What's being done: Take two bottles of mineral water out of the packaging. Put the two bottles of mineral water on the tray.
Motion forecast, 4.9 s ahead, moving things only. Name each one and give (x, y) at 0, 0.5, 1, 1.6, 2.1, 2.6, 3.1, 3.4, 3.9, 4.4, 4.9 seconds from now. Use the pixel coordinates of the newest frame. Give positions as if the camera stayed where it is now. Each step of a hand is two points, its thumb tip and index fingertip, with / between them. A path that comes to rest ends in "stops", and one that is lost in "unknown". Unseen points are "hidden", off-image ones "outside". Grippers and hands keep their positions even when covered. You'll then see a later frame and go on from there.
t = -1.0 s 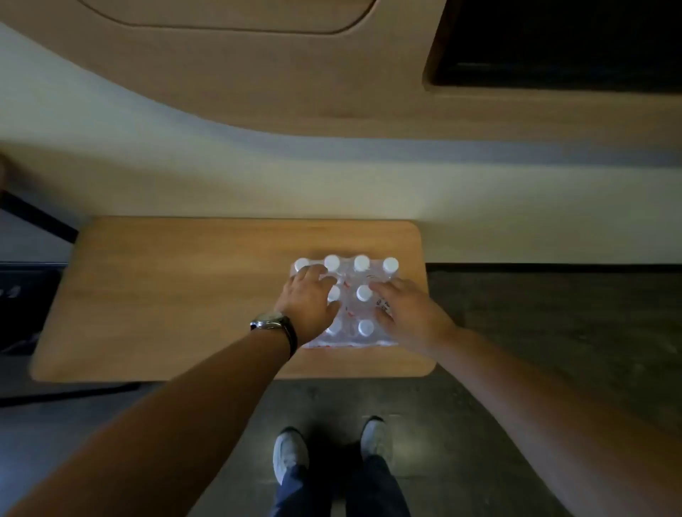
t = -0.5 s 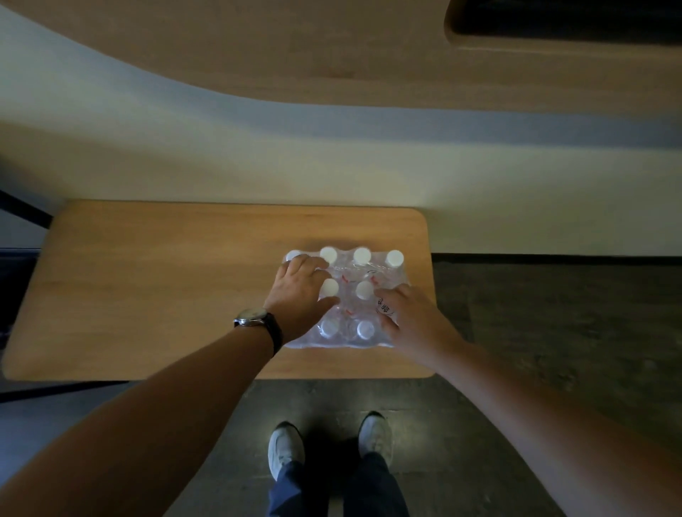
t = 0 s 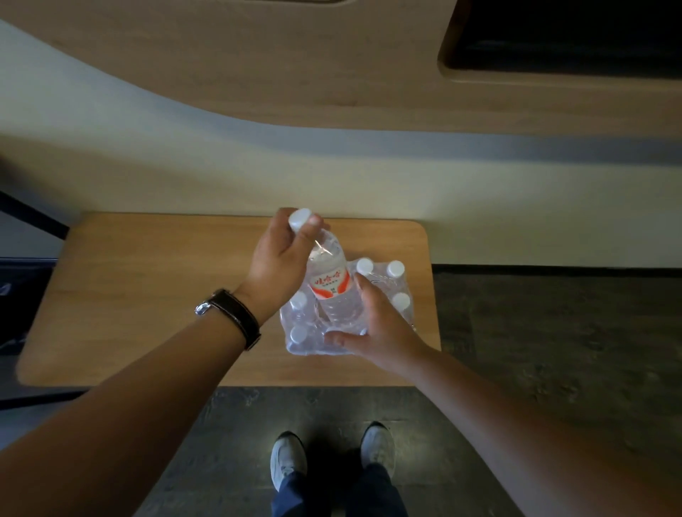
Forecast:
clear water bottle with red-and-white label: (329, 279) (316, 313) (304, 323) (290, 325) (113, 475) hidden hidden hidden hidden outside outside
clear water bottle with red-and-white label: hidden hidden hidden (407, 273) (264, 387) outside hidden hidden hidden outside outside
left hand: (316, 215)/(313, 224) (322, 274)/(329, 279) (304, 280)/(315, 289) (288, 276)/(303, 283) (78, 410)/(130, 391) unknown
right hand: (320, 332)/(342, 271) (312, 323)/(312, 327) (357, 305)/(363, 299) (422, 212)/(401, 207) (185, 299)/(205, 323) unknown

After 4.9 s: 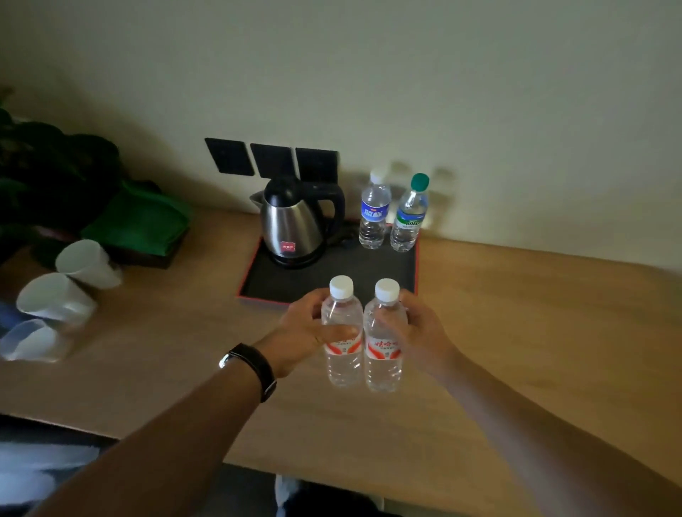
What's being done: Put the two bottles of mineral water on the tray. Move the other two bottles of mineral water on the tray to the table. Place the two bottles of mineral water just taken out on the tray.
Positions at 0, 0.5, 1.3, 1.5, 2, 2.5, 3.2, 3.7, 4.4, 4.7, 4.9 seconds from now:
clear water bottle with red-and-white label: (343, 338) (337, 319) stops
clear water bottle with red-and-white label: (385, 341) (366, 326) (372, 337) stops
water bottle with blue label and white cap: (374, 211) (374, 211) (374, 211) (374, 211) (374, 213) (433, 221) (563, 335) (567, 335) (551, 326) stops
water bottle with green cap: (409, 215) (409, 215) (409, 215) (409, 215) (406, 217) (462, 238) (605, 365) (614, 367) (604, 360) stops
left hand: (356, 331)/(348, 298) (344, 336)/(346, 293) (307, 297)/(341, 265) (348, 211)/(363, 187) (379, 189)/(377, 183) (456, 194)/(445, 189) (592, 324)/(597, 317) (592, 328)/(610, 298) (389, 260)/(387, 265) (340, 331)/(349, 295) (338, 325)/(351, 296)
right hand: (375, 310)/(375, 306) (362, 312)/(372, 299) (404, 339)/(386, 281) (410, 233)/(410, 207) (408, 201)/(413, 179) (470, 213)/(483, 199) (617, 349)/(641, 333) (626, 325)/(622, 316) (378, 313)/(385, 283) (361, 345)/(367, 316) (363, 334)/(371, 305)

